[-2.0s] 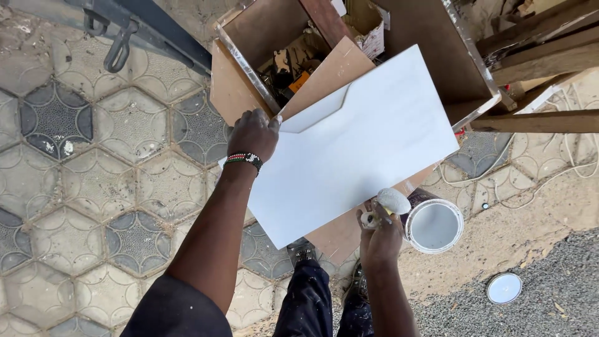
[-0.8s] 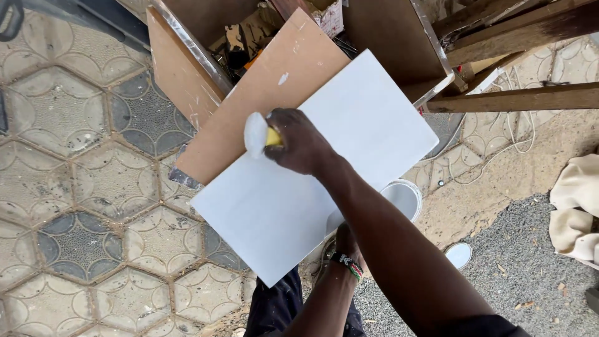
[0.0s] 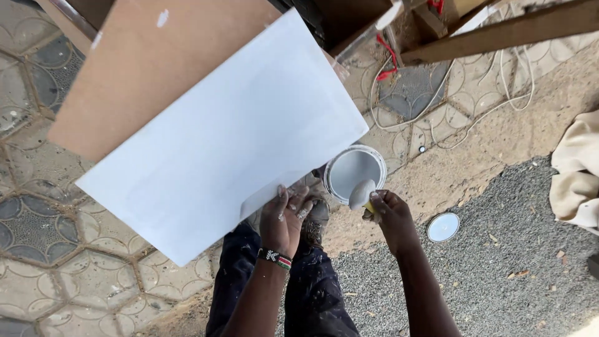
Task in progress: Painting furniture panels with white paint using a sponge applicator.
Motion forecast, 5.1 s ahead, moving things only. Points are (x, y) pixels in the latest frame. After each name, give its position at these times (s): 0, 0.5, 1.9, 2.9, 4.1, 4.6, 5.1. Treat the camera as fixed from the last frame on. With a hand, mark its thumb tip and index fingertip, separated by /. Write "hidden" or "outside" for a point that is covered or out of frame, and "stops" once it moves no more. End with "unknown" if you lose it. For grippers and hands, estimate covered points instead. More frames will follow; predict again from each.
white painted furniture panel: (225, 139) (227, 139) (227, 139) (227, 139) (229, 127) (239, 130) (229, 138)
sponge applicator with yellow handle: (364, 197) (351, 170) (348, 188) (382, 186) (345, 212) (351, 139) (345, 206)
left hand: (285, 190)/(290, 190) (314, 182)/(318, 180) (310, 179)/(317, 178) (319, 164)/(322, 140) (308, 192)/(307, 221) (314, 109)/(285, 145) (309, 102)/(279, 140)
right hand: (376, 196)/(370, 199) (347, 173)/(349, 163) (360, 177)/(349, 175) (388, 175)/(376, 174) (351, 218)/(348, 207) (352, 148)/(359, 140) (347, 211)/(343, 203)

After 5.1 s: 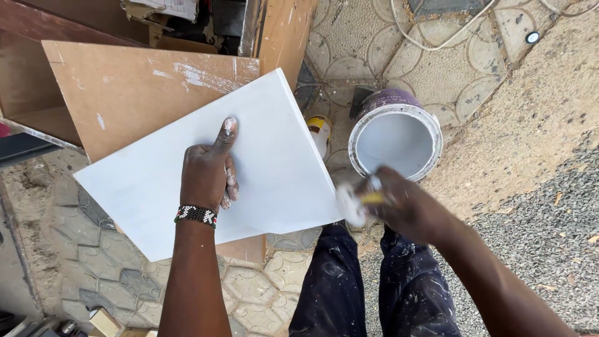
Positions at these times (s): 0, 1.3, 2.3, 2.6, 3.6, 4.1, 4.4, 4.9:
white painted furniture panel: (223, 173) (220, 167) (228, 165) (231, 165) (211, 173) (200, 178) (218, 167) (190, 192)
sponge applicator with yellow handle: (356, 203) (373, 150) (303, 73) (311, 106) (381, 215) (326, 260) (295, 265) (232, 259)
left hand: (233, 119)/(227, 173) (233, 117)/(226, 174) (234, 121)/(223, 175) (231, 123)/(222, 176) (228, 115)/(225, 171) (151, 218)/(137, 218) (139, 219)/(133, 222) (190, 247)/(197, 238)
right hand: (360, 209)/(354, 200) (379, 160)/(382, 143) (314, 51)/(297, 51) (307, 79)/(292, 77) (388, 199)/(374, 199) (321, 239)/(311, 235) (286, 249)/(282, 238) (241, 265)/(215, 256)

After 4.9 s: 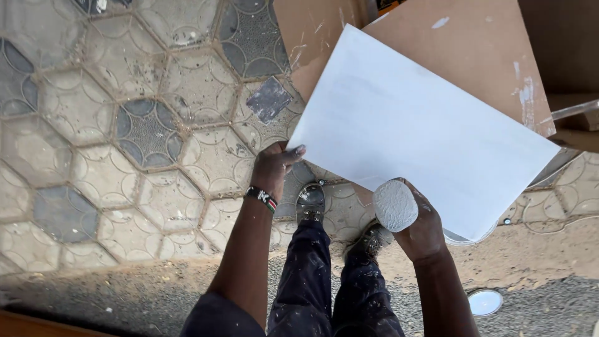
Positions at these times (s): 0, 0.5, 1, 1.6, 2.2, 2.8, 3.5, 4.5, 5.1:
white painted furniture panel: (416, 136) (395, 166) (372, 172) (370, 174) (384, 181) (396, 179) (397, 179) (403, 177) (412, 174)
sponge applicator with yellow handle: (395, 205) (348, 189) (303, 198) (283, 171) (285, 132) (302, 194) (302, 146) (296, 210) (322, 242)
left hand: (303, 151)/(301, 147) (307, 204)/(308, 199) (297, 210)/(300, 186) (278, 178)/(291, 172) (274, 131)/(282, 119) (298, 197)/(302, 189) (296, 149)/(298, 141) (294, 217)/(287, 202) (327, 249)/(321, 239)
right hand: (382, 212)/(381, 191) (366, 178)/(351, 180) (320, 205)/(306, 188) (338, 125)/(348, 103) (348, 115)/(354, 100) (349, 118)/(356, 104) (344, 122)/(351, 108) (338, 131)/(340, 124) (337, 131)/(341, 121)

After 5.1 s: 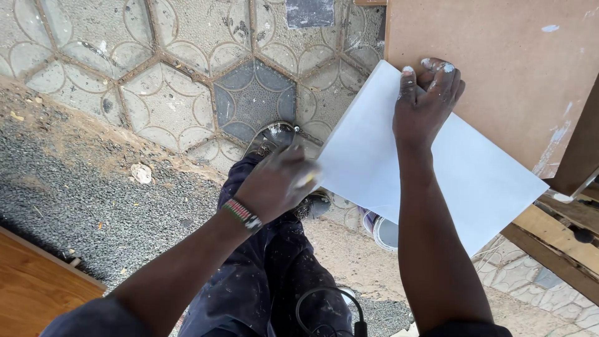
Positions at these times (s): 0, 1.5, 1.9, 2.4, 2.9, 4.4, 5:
white painted furniture panel: (429, 164) (430, 164) (428, 172) (428, 172) (435, 175) (455, 162) (455, 162)
sponge applicator with yellow handle: (314, 175) (352, 96) (286, 177) (392, 217) (408, 275) (407, 258) (391, 215)
left hand: (315, 185)/(314, 172) (341, 79)/(349, 80) (287, 177)/(289, 177) (382, 203)/(379, 211) (459, 151)/(452, 133) (374, 264)/(380, 258) (375, 243)/(374, 224)
right hand: (407, 74)/(423, 67) (411, 85)/(425, 75) (416, 96)/(431, 83) (396, 246)/(387, 213) (411, 258)/(403, 252) (420, 261)/(416, 252) (388, 213)/(390, 213)

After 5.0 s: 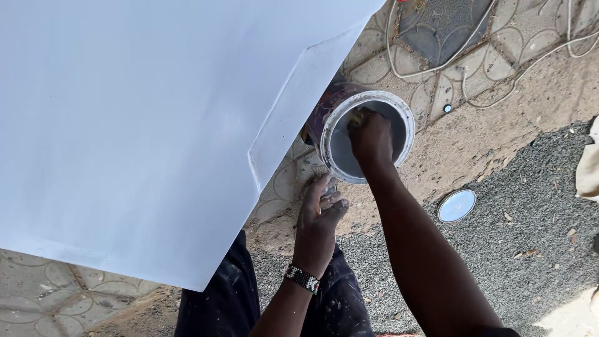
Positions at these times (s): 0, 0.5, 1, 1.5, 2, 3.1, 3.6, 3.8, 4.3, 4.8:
white painted furniture panel: (150, 98) (150, 98) (150, 98) (150, 98) (150, 98) (193, 7) (185, 13) (183, 16) (185, 11) (192, 4)
sponge applicator with yellow handle: (358, 120) (357, 139) (348, 158) (345, 147) (344, 175) (374, 8) (351, 76) outside hidden hidden
left hand: (343, 201)/(329, 173) (325, 186)/(317, 164) (306, 175)/(313, 161) (298, 174)/(311, 161) (295, 175)/(309, 162) outside/(187, 37) outside/(186, 30) outside/(184, 33) outside/(188, 31) outside/(189, 28)
right hand: (351, 123)/(356, 117) (367, 119)/(356, 123) (347, 146)/(343, 147) (362, 139)/(351, 139) (350, 156)/(341, 161) (381, 25)/(395, 11) (355, 78)/(367, 62) outside (346, 46)/(348, 19) unknown

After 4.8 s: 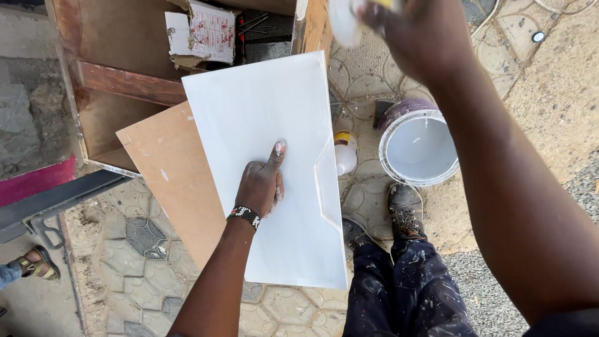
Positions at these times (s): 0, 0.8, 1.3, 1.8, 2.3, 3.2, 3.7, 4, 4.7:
white painted furniture panel: (273, 168) (270, 161) (268, 151) (276, 158) (276, 164) (291, 160) stops
sponge applicator with yellow handle: hidden (361, 210) (351, 233) (360, 281) (339, 289) (333, 204) (345, 139) (364, 129) (355, 225)
left hand: (281, 140)/(272, 190) (289, 148)/(276, 193) (289, 150)/(277, 189) (286, 157)/(284, 191) (287, 183)/(282, 195) (262, 145)/(274, 178) (264, 144)/(271, 185) stops

